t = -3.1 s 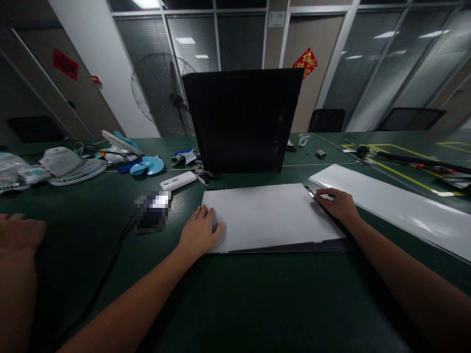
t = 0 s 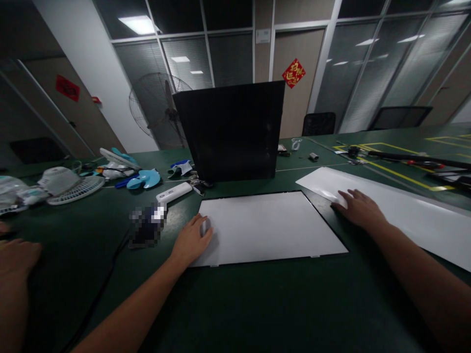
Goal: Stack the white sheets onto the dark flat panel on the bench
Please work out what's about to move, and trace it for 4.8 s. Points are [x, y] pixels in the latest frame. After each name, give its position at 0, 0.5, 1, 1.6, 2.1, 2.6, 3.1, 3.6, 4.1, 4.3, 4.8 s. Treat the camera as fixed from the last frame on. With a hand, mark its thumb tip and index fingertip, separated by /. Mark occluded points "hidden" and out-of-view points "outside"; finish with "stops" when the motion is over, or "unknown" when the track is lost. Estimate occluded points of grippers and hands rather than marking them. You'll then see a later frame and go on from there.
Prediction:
glossy white sheet: [388, 207] [384, 208] [383, 208] [384, 210] [284, 214] [271, 218] [265, 231] [261, 228] stops
left hand: [210, 228]/[207, 218] [210, 228]/[207, 219] [209, 228]/[207, 219] [209, 229]/[207, 220] [211, 229]/[202, 207] [222, 256]/[240, 246] [201, 237]/[208, 239] [199, 237]/[205, 240] [195, 235]/[203, 239] [189, 234]/[199, 236] [189, 219]/[195, 215]
right hand: [334, 202]/[340, 193] [334, 204]/[335, 197] [341, 206]/[335, 188] [339, 194]/[340, 194] [295, 234]/[285, 229] [291, 242]/[276, 235] [331, 197]/[330, 194] [321, 207]/[321, 205] [315, 216]/[310, 208] [315, 217]/[310, 209] [336, 200]/[337, 193]

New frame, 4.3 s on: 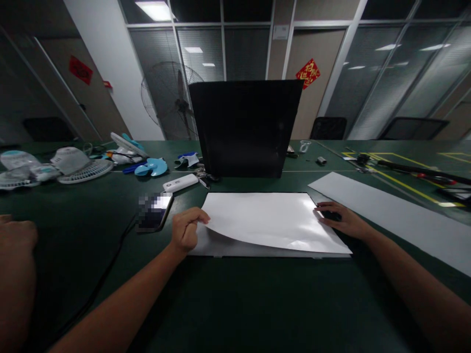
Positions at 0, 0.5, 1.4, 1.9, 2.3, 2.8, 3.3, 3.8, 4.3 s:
matte translucent white sheet: [396, 213] [396, 213] [344, 210] [289, 224] [289, 225] [270, 224] [262, 224] stops
left hand: [198, 222]/[207, 225] [196, 209]/[202, 205] [204, 215]/[205, 205] [206, 216]/[207, 205] [206, 216]/[208, 206] [212, 215]/[208, 206] [205, 217]/[209, 205] stops
right hand: [321, 219]/[315, 211] [343, 205]/[345, 198] [328, 213]/[328, 214] [306, 227]/[302, 226] [331, 209]/[345, 205] [314, 210]/[320, 198] [328, 207]/[326, 206] stops

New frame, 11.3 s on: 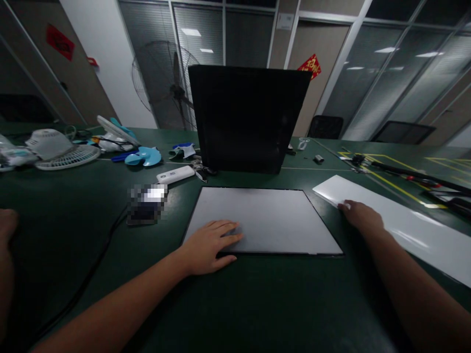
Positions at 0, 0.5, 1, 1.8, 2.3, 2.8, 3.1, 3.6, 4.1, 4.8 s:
glossy white sheet: [397, 221] [397, 226] [394, 228] [400, 230] [400, 228] [370, 213] [297, 212] [274, 214] [264, 216] [257, 217]
left hand: [233, 260]/[244, 237] [233, 257]/[243, 235] [234, 258]/[242, 235] [233, 257]/[243, 235] [233, 258]/[243, 236] [233, 258]/[243, 236] [233, 253]/[241, 220] [220, 235]/[234, 233] [202, 225]/[212, 226] [192, 207]/[197, 199]
right hand: [340, 203]/[345, 204] [336, 205]/[340, 202] [333, 205]/[339, 201] [338, 208]/[337, 212] [342, 204]/[343, 209] [320, 207]/[324, 211] [287, 243]/[284, 241] [313, 204]/[306, 201] [310, 210]/[306, 205] [306, 214]/[302, 209]

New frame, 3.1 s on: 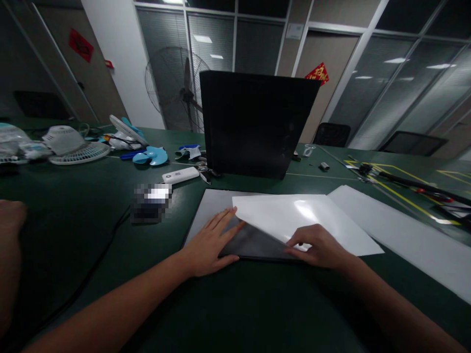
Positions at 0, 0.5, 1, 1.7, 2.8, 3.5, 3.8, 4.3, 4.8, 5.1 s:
matte translucent white sheet: [408, 230] [408, 230] [408, 230] [408, 230] [408, 230] [409, 237] [410, 236] [361, 228] [285, 220] [279, 221]
glossy white sheet: [302, 220] [277, 220] [266, 222] [259, 222] stops
left hand: [234, 258]/[244, 225] [222, 239]/[236, 237] [205, 228]/[215, 229] [196, 208]/[201, 201] [209, 221]/[205, 206] stops
right hand: [290, 251]/[286, 248] [317, 213]/[310, 208] [314, 218]/[310, 212] [310, 222]/[305, 216] [340, 213]/[350, 216] [344, 212]/[348, 220] [348, 211]/[349, 214] [315, 221]/[315, 221] [306, 218]/[306, 212] [310, 220]/[311, 214]

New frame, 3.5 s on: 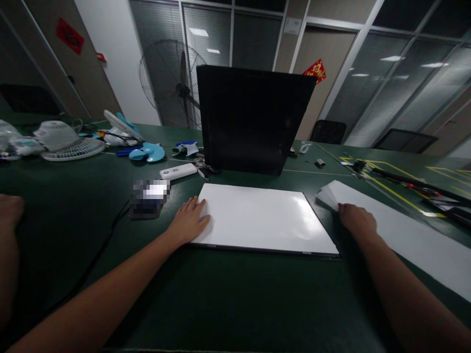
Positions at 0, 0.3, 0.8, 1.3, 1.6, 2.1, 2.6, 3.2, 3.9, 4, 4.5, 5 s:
matte translucent white sheet: [396, 227] [396, 226] [351, 218] [281, 213] [276, 214] [260, 218] [258, 218] [258, 218] [258, 218] [258, 218] hidden hidden
matte translucent white sheet: hidden hidden [388, 232] [388, 232] [388, 232] [388, 232] [388, 232] [338, 214] [271, 218] [275, 219] [244, 217] [246, 216]
right hand: [337, 206]/[342, 214] [341, 205]/[343, 208] [310, 214]/[310, 215] [302, 212]/[301, 206] [305, 213]/[307, 208] [302, 211]/[300, 201] unknown

